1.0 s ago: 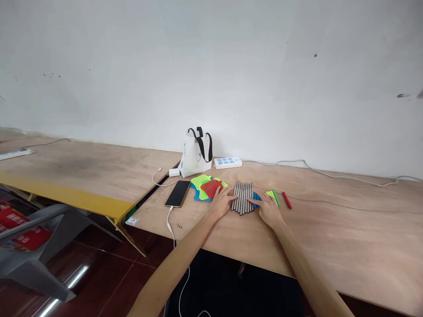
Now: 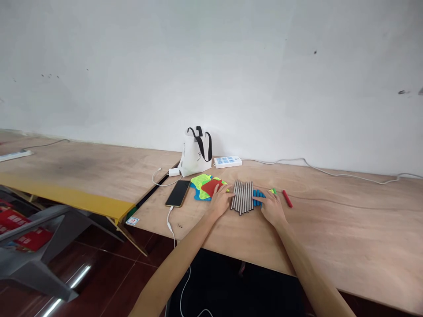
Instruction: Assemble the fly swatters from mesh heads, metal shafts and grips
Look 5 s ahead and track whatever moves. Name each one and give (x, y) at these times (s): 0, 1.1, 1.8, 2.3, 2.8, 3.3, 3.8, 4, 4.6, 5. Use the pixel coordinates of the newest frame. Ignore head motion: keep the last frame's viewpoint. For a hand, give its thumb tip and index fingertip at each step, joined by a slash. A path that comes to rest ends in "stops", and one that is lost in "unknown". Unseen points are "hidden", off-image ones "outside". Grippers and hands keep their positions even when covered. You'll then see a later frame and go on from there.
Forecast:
right hand: (265, 203)/(251, 198) (264, 203)/(251, 198) (261, 206)/(244, 196) (264, 204)/(250, 198) (260, 208)/(242, 198) (266, 204)/(252, 199) (260, 206)/(244, 198) (260, 206)/(242, 197) (264, 206)/(248, 197) (261, 207)/(243, 195)

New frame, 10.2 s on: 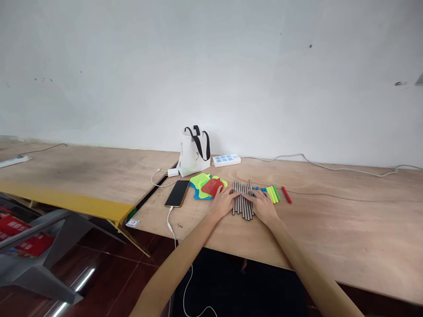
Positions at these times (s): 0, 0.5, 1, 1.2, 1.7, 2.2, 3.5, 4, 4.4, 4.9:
left hand: (232, 198)/(242, 194) (237, 199)/(241, 194) (242, 202)/(243, 192) (251, 217)/(244, 194) (251, 221)/(248, 196) (249, 216)/(248, 196) (250, 216)/(245, 191) (250, 206)/(245, 189) (249, 201)/(247, 191) (241, 192)/(243, 194)
right hand: (255, 202)/(243, 196) (252, 201)/(243, 196) (250, 201)/(242, 196) (250, 200)/(241, 194) (252, 223)/(248, 201) (250, 217)/(247, 200) (246, 219)/(240, 202) (241, 222)/(234, 204) (239, 221)/(231, 207) (236, 222)/(227, 208)

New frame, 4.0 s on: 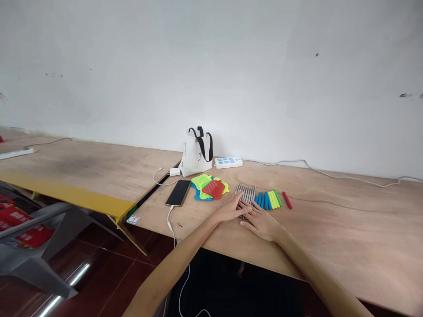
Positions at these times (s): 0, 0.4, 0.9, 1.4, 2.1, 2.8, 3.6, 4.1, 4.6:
left hand: (251, 209)/(246, 192) (250, 204)/(248, 194) (242, 195)/(243, 197) (245, 199)/(248, 200) (238, 190)/(243, 190) (239, 197)/(242, 194) (238, 193)/(239, 195) (232, 187)/(236, 191) (231, 186)/(236, 190)
right hand: (241, 224)/(234, 206) (238, 224)/(231, 209) (236, 224)/(227, 209) (238, 227)/(230, 210) (236, 227)/(228, 209) (255, 219)/(249, 209) (245, 220)/(236, 208) (234, 223)/(225, 208) (238, 224)/(229, 208)

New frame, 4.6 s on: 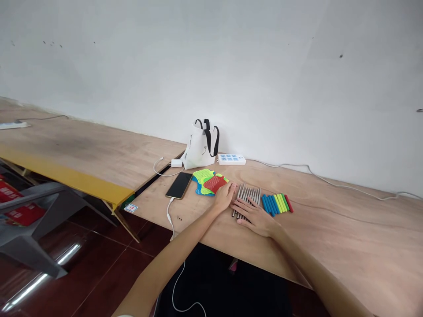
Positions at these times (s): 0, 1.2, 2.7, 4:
left hand: (234, 184)/(238, 188) (234, 185)/(236, 189) (243, 199)/(247, 198) (248, 202)/(253, 201)
right hand: (237, 222)/(230, 206) (235, 221)/(231, 203) (223, 215)/(222, 201) (227, 221)/(227, 205)

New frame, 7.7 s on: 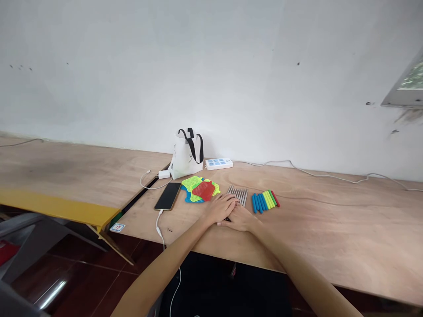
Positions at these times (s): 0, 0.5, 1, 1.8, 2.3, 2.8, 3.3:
left hand: (234, 203)/(239, 202) (233, 203)/(238, 202) (244, 207)/(248, 205) (232, 202)/(237, 201) (245, 208)/(249, 206) (232, 203)/(237, 201) (242, 207)/(247, 204)
right hand: (217, 224)/(217, 207) (218, 224)/(216, 209) (227, 230)/(226, 214) (215, 225)/(215, 207) (229, 230)/(227, 214) (215, 225)/(215, 207) (227, 229)/(225, 215)

